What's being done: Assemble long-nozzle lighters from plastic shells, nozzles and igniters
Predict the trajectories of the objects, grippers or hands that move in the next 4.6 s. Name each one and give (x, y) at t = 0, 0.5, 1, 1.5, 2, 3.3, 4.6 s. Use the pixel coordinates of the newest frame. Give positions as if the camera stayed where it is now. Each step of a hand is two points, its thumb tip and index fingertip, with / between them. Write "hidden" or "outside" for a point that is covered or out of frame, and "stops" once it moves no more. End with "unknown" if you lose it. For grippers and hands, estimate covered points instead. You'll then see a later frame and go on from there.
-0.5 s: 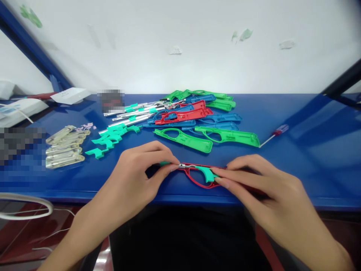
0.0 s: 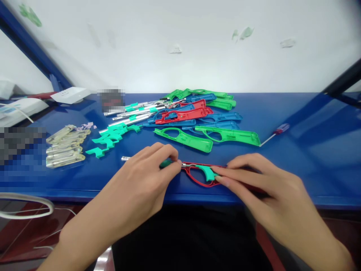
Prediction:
red lighter shell with nozzle and teal trigger: (206, 174) (206, 174) (207, 174) (216, 175) (218, 176) (214, 175) (213, 172)
left hand: (165, 170)/(183, 172) (178, 169)/(184, 172) (185, 171)/(196, 162) (205, 183)/(218, 168) (211, 184)/(220, 176) (210, 179)/(204, 168) (181, 164)/(195, 163)
right hand: (224, 178)/(212, 173) (224, 176)/(213, 171) (224, 175)/(213, 170) (232, 182)/(225, 173) (233, 181)/(228, 178) (229, 184)/(221, 167) (282, 136)/(276, 134)

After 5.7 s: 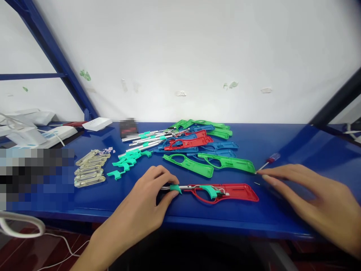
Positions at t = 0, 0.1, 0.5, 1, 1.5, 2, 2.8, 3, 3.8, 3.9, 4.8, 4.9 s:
clear lighter fuel tank: hidden hidden hidden hidden hidden hidden (81, 159) (69, 146) (56, 147) (61, 148) (184, 178) (185, 180)
left hand: (174, 187)/(178, 187) (175, 186)/(178, 187) (174, 187)/(179, 188) (174, 191)/(181, 190) (175, 195)/(179, 193) (151, 178)/(159, 173) (88, 154)/(83, 155) (71, 147)/(72, 149) (67, 147)/(59, 143) (75, 148)/(64, 147) (180, 178)/(189, 190) (182, 181)/(189, 200)
right hand: (265, 183)/(257, 178) (266, 182)/(260, 177) (254, 178)/(255, 182) (186, 136)/(194, 142) (99, 150)/(104, 144) (97, 142)/(103, 136) (171, 118)/(176, 124) (137, 134)/(142, 132) (102, 151)/(107, 148) (102, 146)/(107, 143) (206, 165)/(201, 155) (204, 169)/(198, 157)

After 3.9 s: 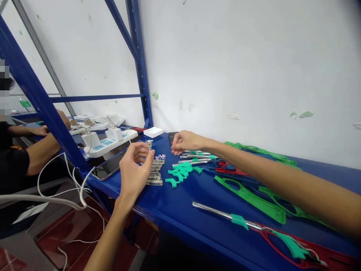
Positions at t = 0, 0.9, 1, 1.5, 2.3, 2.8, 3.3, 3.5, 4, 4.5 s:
clear lighter fuel tank: (148, 148) (263, 211) (265, 214) (275, 224) (271, 225) (273, 228) (273, 230) (270, 224) (311, 211) (326, 219)
small pale valve lever: hidden hidden hidden (294, 227) (296, 228) (293, 229) (293, 230) (283, 224) (303, 187) (304, 201)
left hand: (156, 150)/(149, 147) (265, 210)/(268, 228) (267, 214)/(269, 240) (275, 224)/(273, 254) (265, 230)/(276, 246) (247, 231)/(274, 238) (246, 237)/(274, 241) (257, 229)/(272, 239) (344, 214)/(301, 211) (339, 217)/(309, 211)
right hand: (166, 151)/(167, 149) (312, 209)/(291, 191) (304, 212)/(286, 193) (296, 215)/(281, 200) (298, 212)/(293, 207) (293, 211)/(301, 221) (290, 212)/(307, 232) (296, 208)/(288, 212) (328, 237)/(318, 219) (342, 231)/(332, 232)

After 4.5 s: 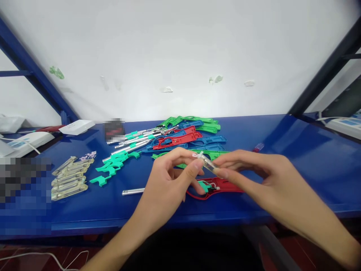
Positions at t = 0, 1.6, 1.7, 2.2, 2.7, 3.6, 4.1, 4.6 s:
red lighter shell with nozzle and teal trigger: (206, 187) (206, 181) (206, 181) (211, 186) (224, 182) stops
clear lighter fuel tank: (209, 164) (229, 150) (231, 149) (224, 164) stops
small pale valve lever: (197, 156) (225, 145) (227, 145) (213, 160) stops
left hand: (211, 160)/(202, 162) (192, 174)/(198, 168) (194, 172)/(205, 169) (201, 176)/(206, 185) (201, 183)/(209, 185) (207, 177)/(210, 192) (206, 179)/(209, 192) (203, 179)/(208, 189)
right hand: (216, 169)/(212, 172) (231, 156)/(226, 151) (234, 157)/(228, 151) (234, 170)/(222, 162) (237, 173)/(224, 160) (234, 168)/(223, 160) stops

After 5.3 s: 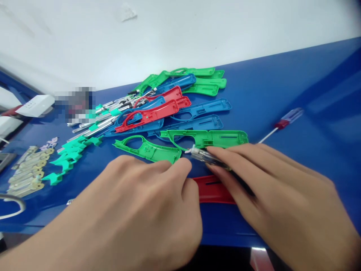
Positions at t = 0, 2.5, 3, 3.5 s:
right hand: (228, 170)/(210, 153) (249, 179)/(214, 155) (244, 178)/(214, 154) (239, 173)/(212, 150)

